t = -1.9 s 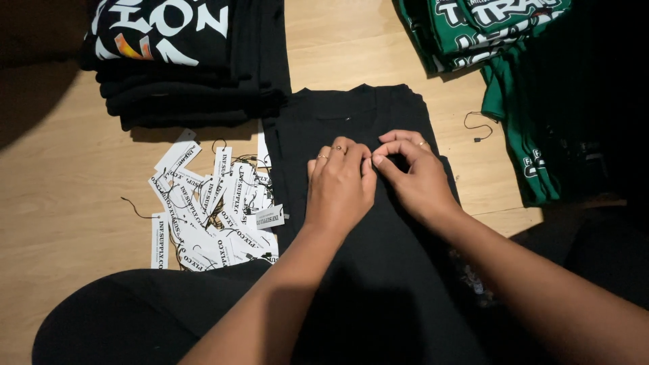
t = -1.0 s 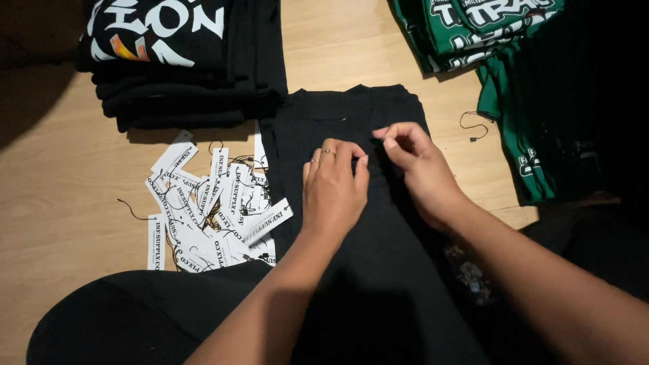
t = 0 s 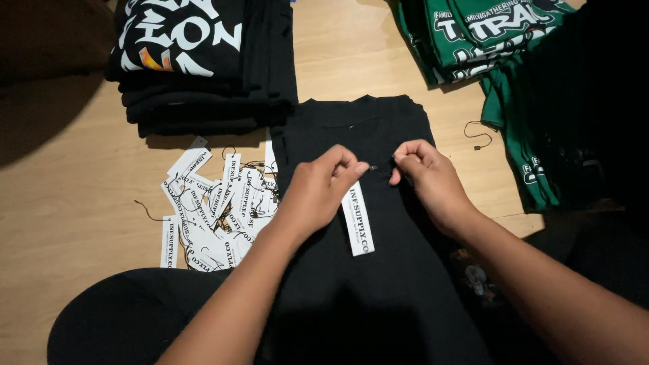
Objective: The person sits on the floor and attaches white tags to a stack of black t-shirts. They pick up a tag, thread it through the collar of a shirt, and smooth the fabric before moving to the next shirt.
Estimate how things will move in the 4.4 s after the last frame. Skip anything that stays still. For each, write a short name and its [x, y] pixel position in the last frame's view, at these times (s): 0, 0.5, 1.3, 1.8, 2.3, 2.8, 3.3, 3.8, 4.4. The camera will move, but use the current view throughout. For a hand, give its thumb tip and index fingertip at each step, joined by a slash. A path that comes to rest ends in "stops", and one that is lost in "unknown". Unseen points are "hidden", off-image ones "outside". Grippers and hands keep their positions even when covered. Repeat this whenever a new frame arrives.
white hang tag with black string: [357, 218] [366, 191] [365, 198] [370, 201] [385, 201] [385, 199] [382, 199] [381, 195] [373, 191]
left hand: [362, 169]/[355, 178] [362, 167]/[346, 155] [359, 175]/[356, 162] [359, 177]/[351, 174] [374, 200]/[359, 193] [373, 201]/[363, 196] [374, 200]/[365, 192] [368, 185]/[366, 170] [369, 208]/[371, 196]
right hand: [399, 157]/[395, 158] [392, 192]/[392, 190] [400, 188]/[398, 185] [409, 196]/[407, 207] [401, 203]/[407, 216] [401, 195]/[399, 186] [387, 185]/[378, 183] [393, 207]/[384, 203] [388, 206]/[388, 195]

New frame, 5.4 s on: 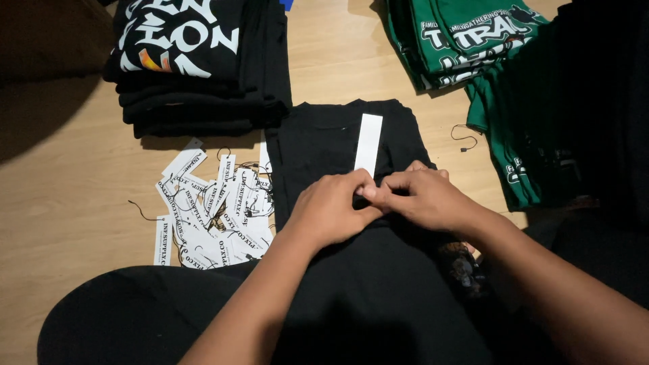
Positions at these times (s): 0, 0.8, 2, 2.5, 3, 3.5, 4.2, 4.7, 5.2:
white hang tag with black string: [368, 147] [373, 150] [350, 196] [371, 203] stops
folded black t-shirt: [367, 266] [367, 266] [367, 266] [367, 266] [367, 266] [367, 266] [367, 266] [381, 257] [384, 253]
left hand: [375, 213]/[366, 202] [373, 204]/[364, 199] [341, 179]/[331, 180] [366, 186]/[352, 155] [347, 199]/[333, 167] [350, 207]/[328, 178] [318, 214]/[291, 194] [307, 209]/[291, 210] [310, 193]/[289, 180]
right hand: [379, 193]/[388, 213] [372, 197]/[402, 208] [410, 182]/[388, 170] [383, 171]/[378, 151] [391, 192]/[396, 155] [393, 212]/[409, 183] [425, 215]/[436, 188] [434, 207]/[455, 200] [433, 188]/[447, 184]

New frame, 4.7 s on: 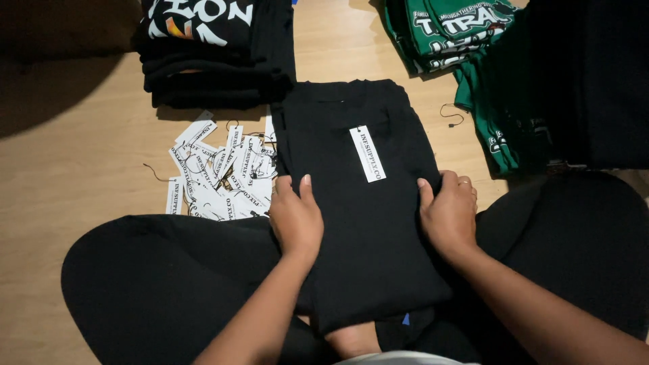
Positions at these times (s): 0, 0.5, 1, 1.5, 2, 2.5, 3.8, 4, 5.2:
left hand: [305, 180]/[290, 182] [308, 162]/[289, 153] [301, 172]/[284, 166] [331, 176]/[310, 145] [337, 166]/[323, 144] [330, 149]/[322, 134] [307, 184]/[290, 164] [304, 182]/[287, 172] [345, 185]/[314, 166]
right hand: [422, 182]/[441, 177] [421, 167]/[435, 165] [419, 176]/[439, 181] [393, 168]/[398, 140] [384, 168]/[395, 146] [389, 152]/[389, 141] [417, 178]/[416, 161] [422, 175]/[433, 162] [417, 169]/[441, 149]

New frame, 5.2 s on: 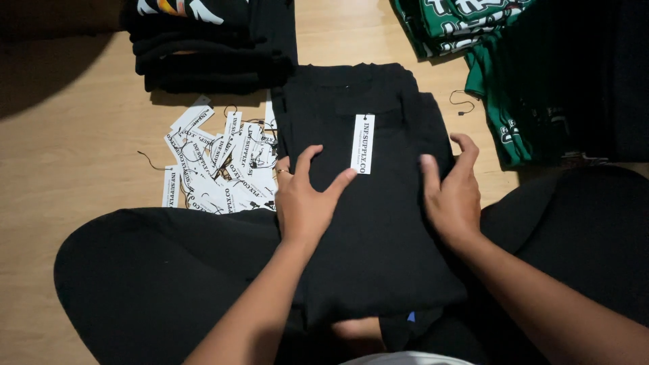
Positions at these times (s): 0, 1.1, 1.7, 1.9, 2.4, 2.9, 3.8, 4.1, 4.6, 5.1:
white hang tag with black string: [362, 144] [362, 138] [359, 123] [359, 125] [357, 125] [355, 125] [361, 138] [367, 140] [353, 139] [369, 156]
left hand: [351, 171]/[319, 150] [366, 166]/[360, 144] [341, 144]/[353, 134] [343, 146]/[352, 136] [343, 148]/[355, 139] [344, 147]/[354, 139] [370, 160]/[362, 142] [369, 165]/[371, 144] [366, 167]/[363, 139] [380, 158]/[369, 135]
right hand: [429, 157]/[456, 135] [396, 168]/[386, 134] [389, 172]/[365, 127] [375, 155]/[365, 137] [371, 149]/[375, 140] [366, 150]/[372, 143] [375, 149]/[374, 139] [374, 148]/[377, 148] [370, 155]/[369, 143] [373, 158]/[377, 158]

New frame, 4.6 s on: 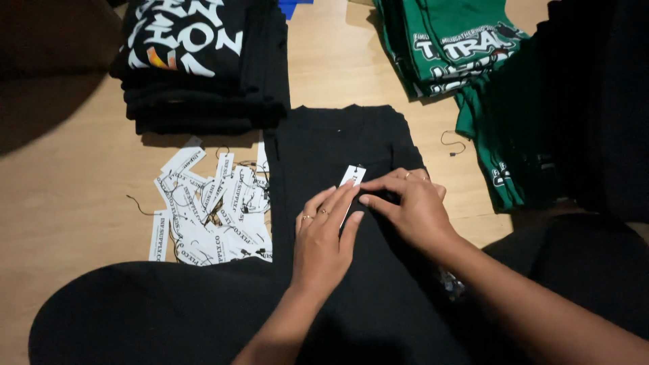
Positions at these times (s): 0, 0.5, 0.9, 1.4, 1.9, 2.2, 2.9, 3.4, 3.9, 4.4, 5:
white hang tag with black string: [348, 188] [364, 202] [361, 204] [362, 203] [369, 199] [373, 205] [356, 181] [358, 181] [360, 186] [356, 181] [370, 211]
left hand: [361, 215]/[358, 187] [374, 207]/[363, 185] [349, 182]/[351, 167] [356, 183]/[360, 166] [343, 186]/[358, 178] [355, 206]/[366, 175] [345, 188]/[364, 173] [346, 191]/[364, 175] [349, 191]/[366, 176] [351, 191]/[365, 178] [351, 220]/[368, 182]
right hand: [365, 201]/[364, 188] [368, 203]/[372, 201] [392, 200]/[387, 178] [382, 185]/[372, 165] [383, 201]/[368, 174] [385, 203]/[367, 178] [380, 214]/[363, 198] [368, 202]/[371, 204] [364, 211]/[373, 198] [364, 210]/[373, 207] [382, 205]/[388, 199]

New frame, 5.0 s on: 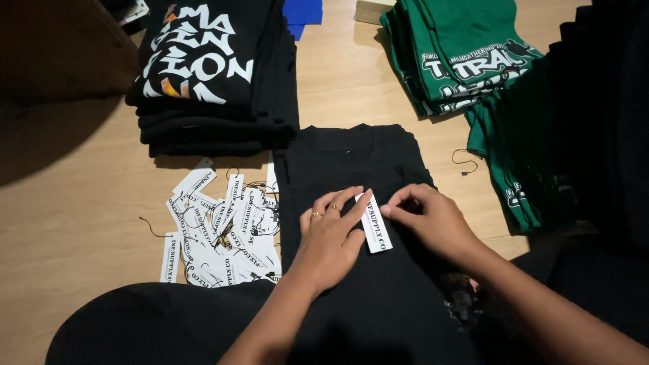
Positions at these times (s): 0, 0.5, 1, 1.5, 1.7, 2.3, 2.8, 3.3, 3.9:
folded black t-shirt: [373, 281] [373, 281] [373, 281] [373, 281] [373, 281] [373, 278] [370, 276] [360, 272] [366, 276]
left hand: [355, 232]/[372, 193] [345, 192]/[337, 162] [332, 197]/[320, 171] [318, 218]/[297, 189] [312, 210]/[275, 206] [305, 211]/[272, 211] [301, 210]/[275, 221] [292, 207]/[266, 213] [292, 218]/[274, 216]
right hand: [387, 215]/[392, 209] [402, 184]/[400, 162] [391, 193]/[396, 163] [403, 211]/[415, 184] [403, 206]/[443, 190] [422, 202]/[443, 199] [416, 202]/[438, 202] [408, 199]/[428, 198] [414, 203]/[426, 193]

